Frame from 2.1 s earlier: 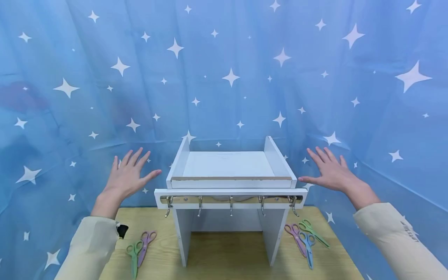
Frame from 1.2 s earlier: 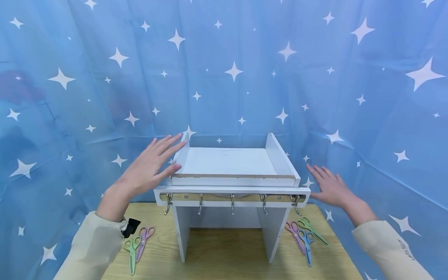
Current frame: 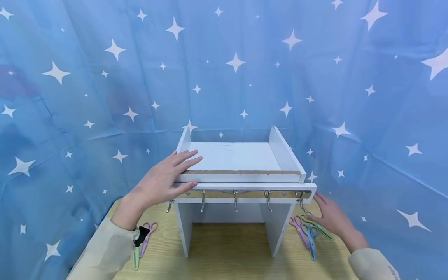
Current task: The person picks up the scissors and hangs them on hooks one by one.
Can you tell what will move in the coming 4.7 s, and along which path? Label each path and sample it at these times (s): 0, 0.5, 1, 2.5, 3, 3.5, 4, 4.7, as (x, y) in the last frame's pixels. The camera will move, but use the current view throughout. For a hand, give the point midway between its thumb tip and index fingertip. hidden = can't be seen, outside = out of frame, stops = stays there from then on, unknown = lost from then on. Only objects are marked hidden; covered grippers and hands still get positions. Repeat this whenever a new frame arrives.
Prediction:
blue scissors: (311, 239) (311, 239) (311, 239) (311, 238) (313, 240) (318, 230) (325, 208) (333, 192)
right hand: (314, 206) (315, 222) (315, 234) (319, 250) (320, 251) (324, 239) (329, 217) (339, 204)

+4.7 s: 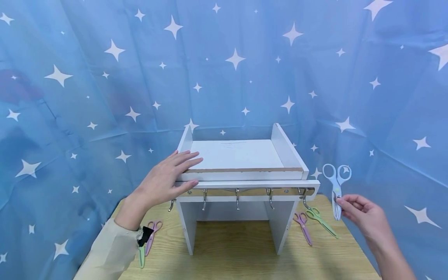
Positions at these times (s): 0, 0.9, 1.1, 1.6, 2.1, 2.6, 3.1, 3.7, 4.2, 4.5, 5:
blue scissors: (337, 188) (330, 200) (324, 206) (311, 218) (307, 223) (305, 223) (305, 224) (304, 225) (302, 226) (302, 226) (301, 222)
right hand: (344, 201) (338, 215) (333, 221) (323, 233) (320, 236) (318, 237) (316, 237) (315, 238) (313, 239) stops

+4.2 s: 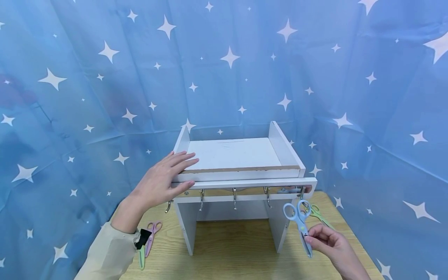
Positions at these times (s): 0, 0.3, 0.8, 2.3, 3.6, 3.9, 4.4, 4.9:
blue scissors: (301, 223) (301, 223) (300, 219) (297, 214) stops

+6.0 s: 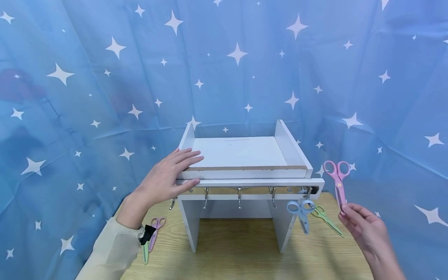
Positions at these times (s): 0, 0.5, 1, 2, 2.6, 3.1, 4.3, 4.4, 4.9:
pink scissors: (339, 184) (343, 185) (316, 205) (285, 223) (280, 226) (279, 226) (271, 216) stops
right hand: (350, 207) (354, 213) (332, 234) (305, 248) (302, 249) (299, 249) (309, 245) (310, 245) (324, 239)

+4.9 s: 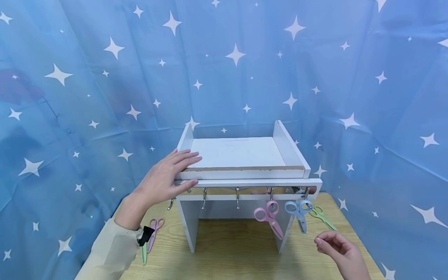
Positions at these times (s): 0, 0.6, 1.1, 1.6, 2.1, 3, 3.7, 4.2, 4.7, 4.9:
green scissors: (323, 218) (323, 218) (323, 218) (323, 218) (323, 218) (322, 218) (329, 194) (335, 179) (335, 180) (326, 185)
right hand: (322, 239) (337, 220) (345, 219) (347, 226) (346, 231) (338, 235) (338, 211) (345, 201) (344, 204) (337, 210)

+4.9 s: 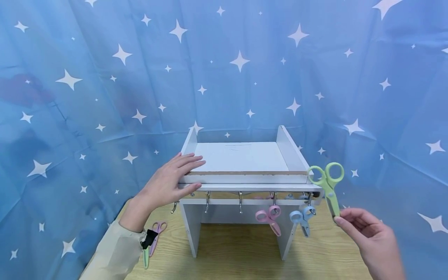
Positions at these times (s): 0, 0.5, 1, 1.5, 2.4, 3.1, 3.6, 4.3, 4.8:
green scissors: (330, 191) (292, 208) (257, 225) (248, 229) (249, 227) (242, 222) stops
right hand: (341, 216) (312, 233) (282, 247) (274, 249) (274, 247) (297, 235) (312, 190) (303, 180) (303, 180)

